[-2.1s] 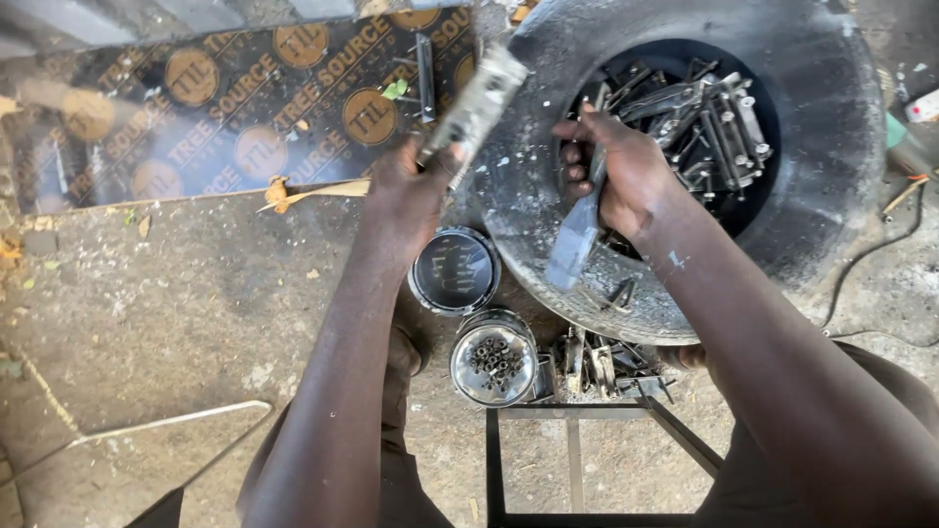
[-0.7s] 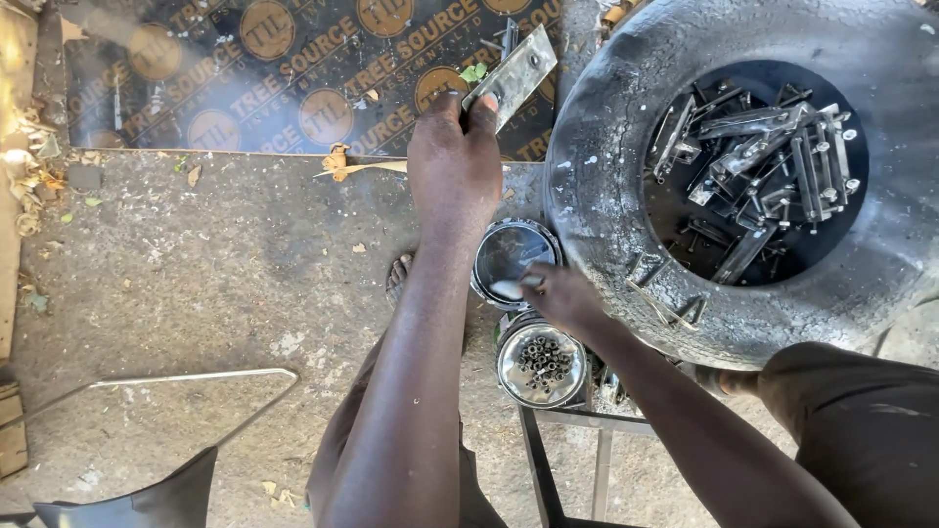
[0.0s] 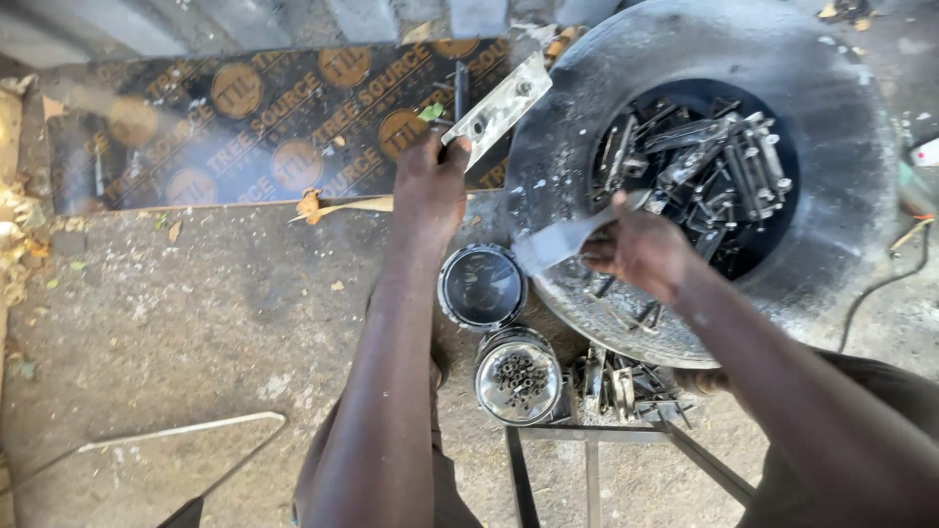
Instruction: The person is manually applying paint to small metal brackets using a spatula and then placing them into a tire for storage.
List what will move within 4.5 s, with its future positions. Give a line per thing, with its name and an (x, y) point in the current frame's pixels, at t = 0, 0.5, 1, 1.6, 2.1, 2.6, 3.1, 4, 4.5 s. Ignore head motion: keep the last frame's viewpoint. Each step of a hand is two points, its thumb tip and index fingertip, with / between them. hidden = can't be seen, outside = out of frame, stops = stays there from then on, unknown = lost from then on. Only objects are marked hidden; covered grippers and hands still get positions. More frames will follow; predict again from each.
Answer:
metal angle bracket with holes: (494, 113) (621, 149) (631, 124) (618, 126) (613, 121) (632, 132) (618, 122) (643, 120) (618, 118)
flat paintbrush coated in grey paint: (584, 229) (726, 142) (727, 124) (788, 96) (677, 165) (795, 101) (788, 104) (700, 154) (797, 102)
left hand: (460, 138)/(457, 140) (590, 151)/(590, 167) (588, 139)/(589, 166) (565, 128)/(569, 143) (549, 134)/(546, 167) (575, 136)/(572, 165) (560, 136)/(568, 144) (601, 143)/(605, 165) (562, 143)/(552, 157)
right hand: (621, 191)/(594, 213) (758, 135)/(738, 123) (744, 118)/(728, 107) (806, 91)/(798, 93) (666, 175)/(659, 160) (799, 98)/(798, 95) (806, 102)/(801, 97) (691, 164)/(686, 149) (797, 103)/(782, 86)

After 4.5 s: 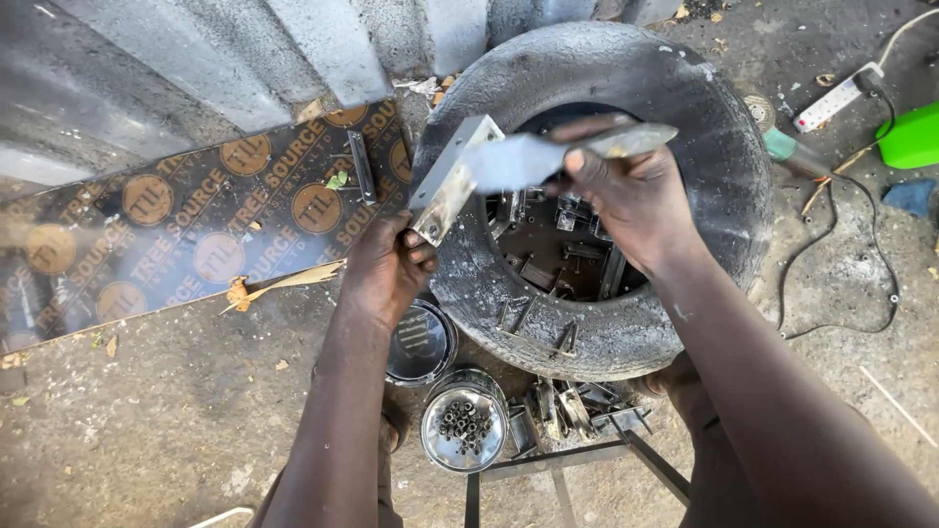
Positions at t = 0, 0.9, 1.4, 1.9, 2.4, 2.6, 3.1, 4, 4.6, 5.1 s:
metal angle bracket with holes: (453, 179) (473, 173) (456, 157) (478, 163) (481, 178) (478, 184) (482, 185) (457, 163) (465, 154) (464, 163)
flat paintbrush coated in grey paint: (571, 153) (555, 167) (511, 225) (543, 192) (651, 101) (628, 116) (613, 134) (525, 250) (546, 210) (503, 294)
left hand: (408, 213)/(401, 227) (417, 214)/(415, 232) (411, 208)/(405, 218) (426, 209)/(430, 210) (424, 220)/(428, 217) (423, 223)/(437, 218) (417, 219)/(431, 214) (413, 218)/(416, 217) (415, 210)/(427, 205) (406, 217)/(423, 210)
right hand: (570, 155)/(556, 140) (549, 173)/(539, 154) (511, 241)/(493, 225) (549, 205)/(530, 188) (654, 104)/(652, 89) (644, 108)/(637, 106) (602, 143)/(597, 127) (522, 262)/(507, 252) (576, 214)/(563, 192) (494, 304)/(484, 296)

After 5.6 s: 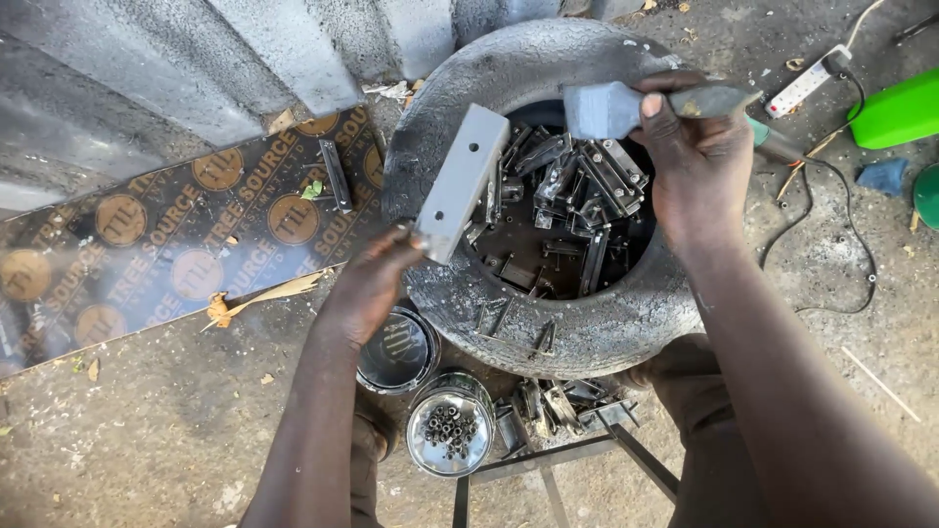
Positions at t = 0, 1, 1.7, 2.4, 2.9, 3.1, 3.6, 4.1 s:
metal angle bracket with holes: (462, 182) (479, 206) (453, 237) (383, 223) (215, 248) (202, 246) (219, 238) (225, 236)
flat paintbrush coated in grey paint: (653, 107) (602, 127) (473, 257) (445, 237) (380, 345) (376, 353) (396, 337) (380, 334)
left hand: (430, 235)/(428, 225) (427, 247)/(425, 247) (447, 253)/(446, 256) (370, 259)/(379, 291) (208, 277)/(223, 291) (206, 276)/(224, 287) (204, 261)/(227, 279) (213, 257)/(238, 278)
right hand: (646, 102)/(646, 94) (595, 127)/(600, 123) (473, 251)/(482, 252) (428, 244)/(440, 236) (382, 354)/(385, 352) (368, 356)/(378, 352) (395, 341)/(389, 331) (380, 340)/(380, 334)

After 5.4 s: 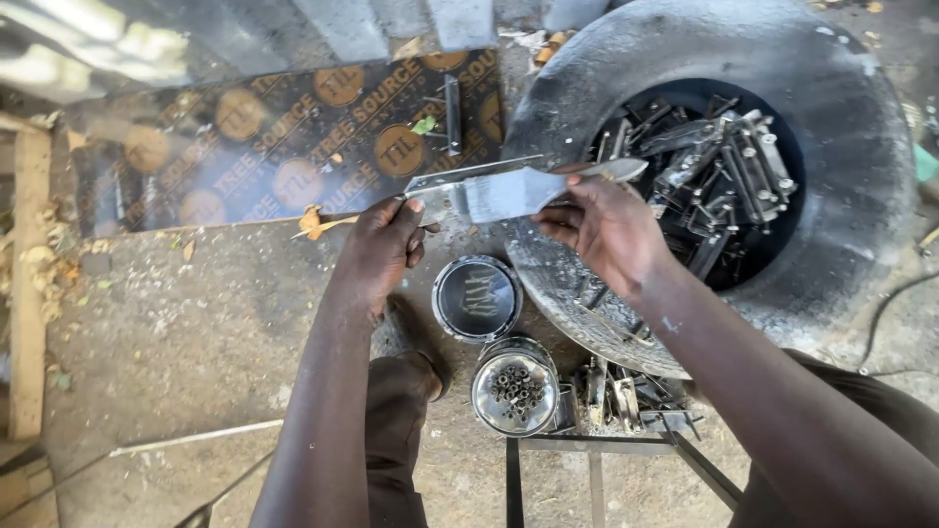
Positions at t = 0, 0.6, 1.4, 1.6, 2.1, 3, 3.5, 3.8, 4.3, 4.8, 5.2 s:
metal angle bracket with holes: (464, 192) (433, 225) (432, 216) (435, 212) (431, 216) (473, 216) (463, 182) (462, 176) (459, 157) (462, 158) (474, 157)
flat paintbrush coated in grey paint: (558, 185) (480, 225) (514, 219) (572, 182) (556, 180) (508, 201) (537, 158) (533, 151) (496, 188) (530, 167) (618, 112)
left hand: (415, 208)/(425, 224) (385, 239)/(400, 254) (385, 231)/(400, 242) (385, 229)/(400, 242) (383, 227)/(401, 251) (443, 229)/(452, 237) (428, 212)/(443, 224) (424, 210)/(438, 221) (422, 207)/(436, 217) (427, 203)/(442, 215) (429, 202)/(439, 215)
right hand: (569, 181)/(561, 185) (494, 224)/(486, 215) (519, 226)/(499, 208) (582, 181)/(569, 171) (563, 193)/(539, 182) (516, 215)/(505, 197) (546, 172)/(541, 150) (543, 160)/(538, 134) (513, 204)/(503, 191) (530, 192)/(516, 187) (614, 129)/(613, 107)

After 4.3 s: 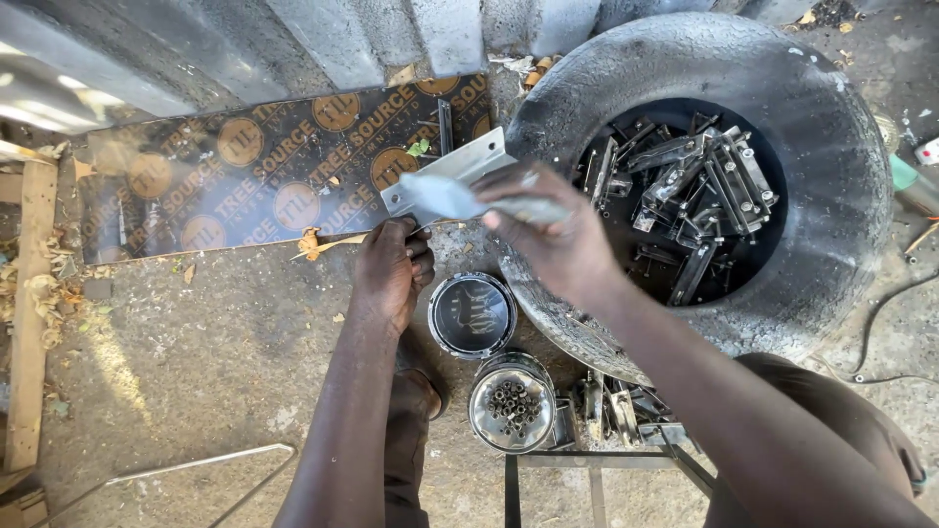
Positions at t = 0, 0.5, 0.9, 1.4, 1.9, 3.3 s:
metal angle bracket with holes: (449, 177) (451, 179) (463, 177) (476, 190) (468, 180) (463, 170)
flat paintbrush coated in grey paint: (483, 205) (514, 185) (595, 132) (555, 172) (628, 135) (635, 136)
left hand: (414, 225)/(428, 234) (419, 222)/(433, 232) (421, 220)/(431, 232) (434, 224)/(447, 230) (422, 217)/(429, 228) (417, 210)/(427, 225)
right hand: (499, 220)/(489, 208) (515, 208)/(501, 204) (592, 148)/(590, 128) (563, 169)/(551, 149) (633, 137)/(629, 123) (642, 136)/(634, 119)

